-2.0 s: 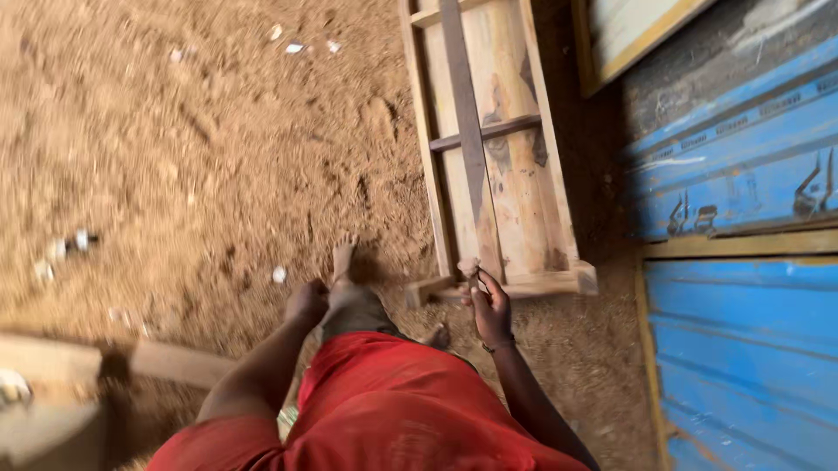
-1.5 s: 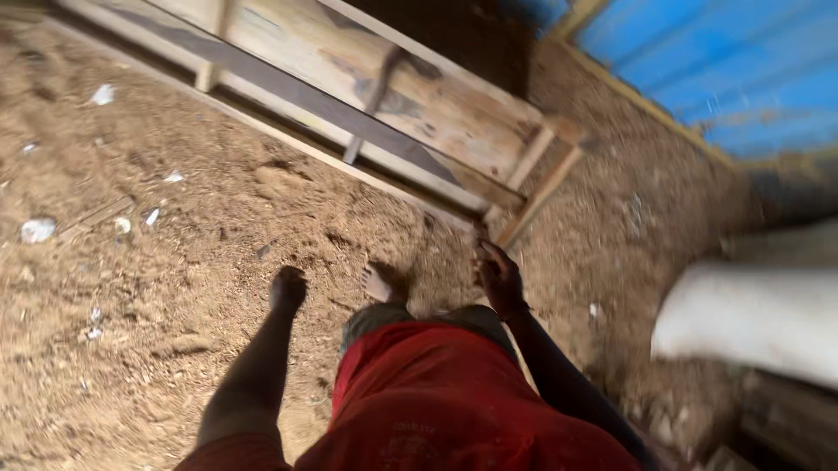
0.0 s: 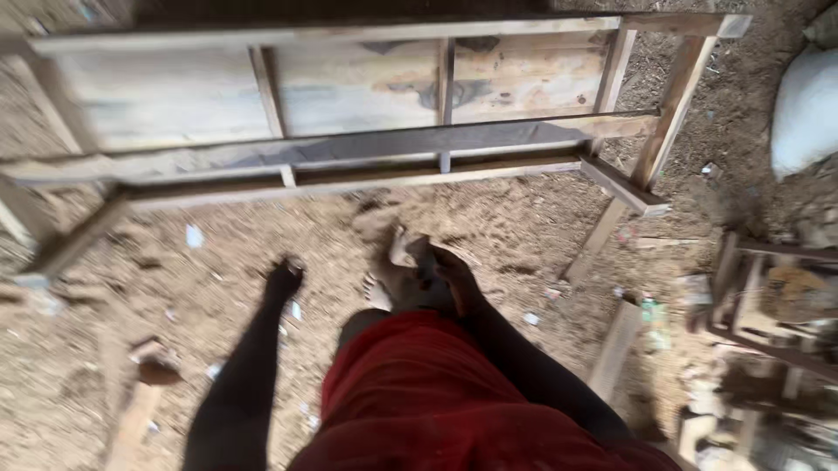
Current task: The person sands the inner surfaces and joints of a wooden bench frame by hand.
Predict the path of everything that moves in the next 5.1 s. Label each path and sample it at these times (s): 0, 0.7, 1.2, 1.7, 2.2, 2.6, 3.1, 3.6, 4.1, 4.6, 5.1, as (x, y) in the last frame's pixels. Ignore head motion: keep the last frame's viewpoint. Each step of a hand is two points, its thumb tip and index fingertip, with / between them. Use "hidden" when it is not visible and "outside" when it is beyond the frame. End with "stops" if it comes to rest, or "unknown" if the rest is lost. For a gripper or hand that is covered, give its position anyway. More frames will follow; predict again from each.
dark flat scraper blade: (426, 262) (360, 199) (334, 200) (313, 155) (319, 190) (326, 197) (323, 196) (327, 205) (286, 120) (270, 95) (285, 97)
left hand: (303, 268)/(299, 259) (279, 170)/(264, 153) (285, 151)/(277, 149) (273, 168)/(259, 167) (259, 168)/(248, 164) (262, 155)/(250, 158) (270, 156)/(258, 158) (237, 122)/(226, 118) (215, 119)/(213, 114) (209, 120)/(212, 119) (210, 121)/(214, 111)
right hand: (436, 265)/(421, 250) (369, 188)/(355, 182) (333, 188)/(324, 189) (327, 158)/(314, 154) (323, 178)/(316, 170) (329, 191)/(325, 179) (322, 190)/(322, 175) (330, 183)/(323, 180) (285, 112)/(281, 97) (267, 104)/(270, 97) (283, 108)/(283, 100)

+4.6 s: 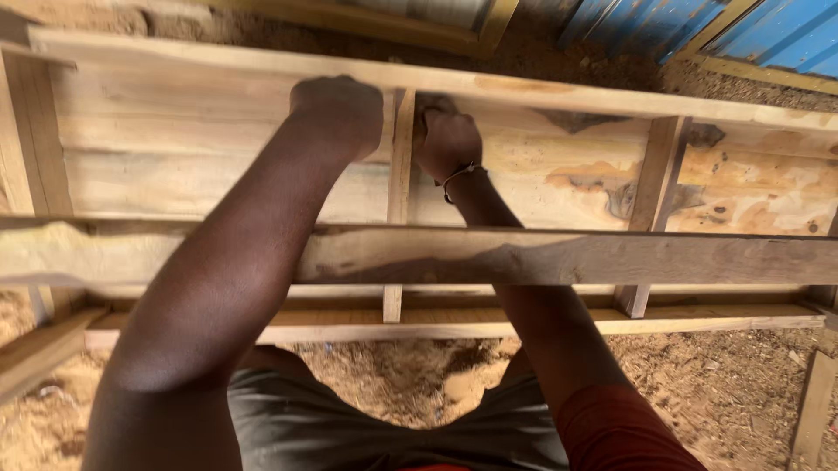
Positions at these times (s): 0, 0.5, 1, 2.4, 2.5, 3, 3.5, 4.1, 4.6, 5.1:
dark flat scraper blade: (426, 120) (448, 126) (469, 142) (523, 152) (527, 157) (554, 151) (530, 145) (451, 149) (425, 138) (391, 139)
left hand: (353, 127)/(353, 129) (357, 128)/(361, 117) (415, 126)/(403, 122) (386, 150)/(394, 105) (382, 148)/(389, 103) (384, 148)/(381, 107) (385, 144)/(379, 106) (381, 141)/(378, 104) (383, 130)/(374, 100) (359, 138)/(349, 112)
right hand: (420, 131)/(423, 124) (441, 141)/(443, 130) (467, 147)/(466, 139) (522, 156)/(520, 138) (524, 157)/(523, 142) (551, 160)/(554, 136) (528, 153)/(528, 137) (444, 150)/(450, 132) (423, 141)/(423, 129) (415, 159)/(394, 146)

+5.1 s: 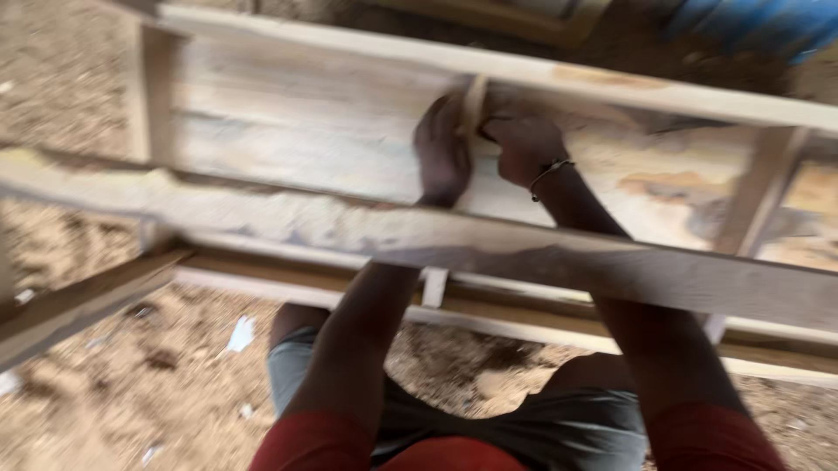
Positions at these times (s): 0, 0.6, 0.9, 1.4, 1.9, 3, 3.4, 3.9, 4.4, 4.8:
dark flat scraper blade: (490, 130) (499, 107) (558, 118) (651, 140) (752, 175) (681, 165) (690, 163) (727, 172) (734, 178) (711, 170)
left hand: (460, 125)/(455, 97) (463, 128)/(456, 99) (464, 131)/(458, 101) (466, 127)/(462, 98) (469, 127)/(464, 99) (489, 142)/(503, 110) (504, 159)/(527, 144) (504, 155)/(520, 143) (504, 149)/(516, 143) (502, 152)/(514, 147)
right hand: (512, 153)/(492, 136) (511, 133)/(493, 127) (499, 126)/(498, 127) (579, 125)/(577, 123) (668, 144)/(667, 146) (667, 170)/(670, 150) (682, 164)/(694, 142) (727, 168)/(733, 150) (728, 177)/(734, 169) (695, 182)/(695, 182)

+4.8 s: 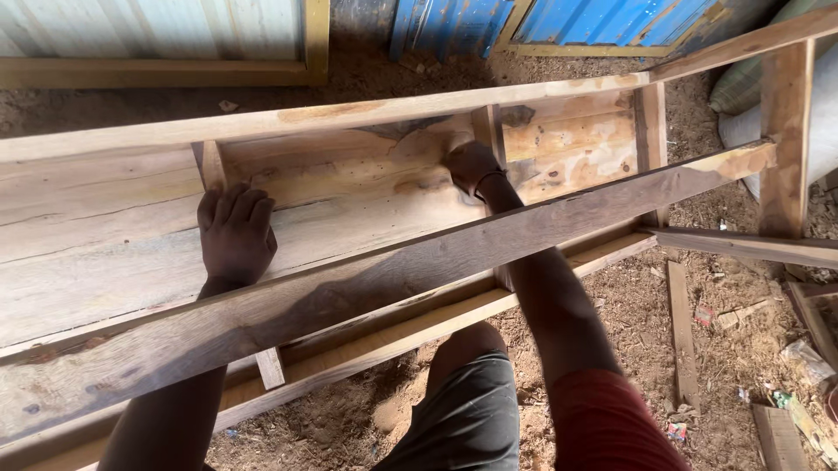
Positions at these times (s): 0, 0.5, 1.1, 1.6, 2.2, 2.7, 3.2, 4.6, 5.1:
dark flat scraper blade: (454, 157) (482, 137) (411, 153) (463, 152) (437, 152) (381, 194) (359, 207) (404, 188) (440, 178)
right hand: (449, 170)/(450, 169) (476, 113)/(477, 125) (404, 146)/(404, 149) (455, 147)/(464, 147) (429, 130)/(423, 139) (384, 181)/(367, 166) (358, 222)/(356, 202) (401, 199)/(393, 177) (437, 189)/(432, 172)

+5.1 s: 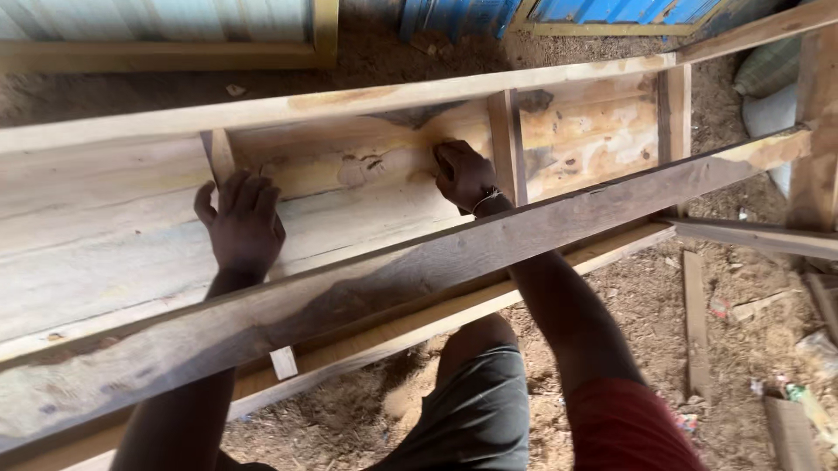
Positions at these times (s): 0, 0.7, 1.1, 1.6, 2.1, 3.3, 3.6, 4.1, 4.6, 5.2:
dark flat scraper blade: (445, 165) (454, 177) (485, 153) (442, 158) (356, 214) (293, 221) (275, 220) (284, 243) (264, 208) (344, 187)
left hand: (266, 203)/(275, 194) (264, 195)/(274, 196) (268, 202)/(278, 195) (268, 198)/(278, 192) (261, 204)/(269, 185) (232, 197)/(209, 164) (232, 199)/(206, 168) (225, 197)/(204, 170) (217, 196)/(201, 172) (220, 194)/(207, 170)
right hand: (443, 176)/(437, 158) (443, 184)/(448, 161) (477, 129)/(480, 134) (427, 136)/(432, 150) (344, 188)/(355, 195) (293, 235)/(286, 210) (277, 236)/(267, 212) (293, 254)/(273, 238) (289, 222)/(279, 220) (363, 200)/(348, 198)

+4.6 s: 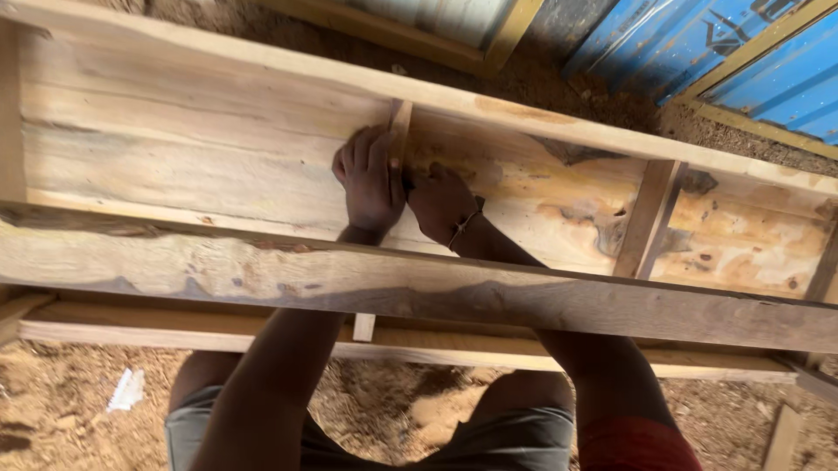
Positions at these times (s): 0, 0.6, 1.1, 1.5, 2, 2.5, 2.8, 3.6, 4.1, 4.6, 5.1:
dark flat scraper blade: (411, 182) (486, 191) (486, 240) (443, 294) (544, 195) (576, 236) (594, 226) (613, 208) (703, 231) (664, 225) (586, 228)
left hand: (395, 159)/(390, 133) (396, 157)/(395, 133) (405, 154)/(398, 128) (396, 151)/(395, 123) (406, 157)/(404, 128) (407, 158)/(409, 126) (407, 158)/(406, 126) (404, 159)/(407, 126) stops
right hand: (426, 203)/(417, 197) (498, 209)/(484, 202) (485, 279)/(476, 267) (439, 283)/(441, 275) (531, 206)/(538, 198) (596, 227)/(591, 216) (597, 232)/(600, 210) (582, 199)/(588, 187) (670, 220)/(677, 215) (645, 217)/(650, 202) (579, 228)/(576, 217)

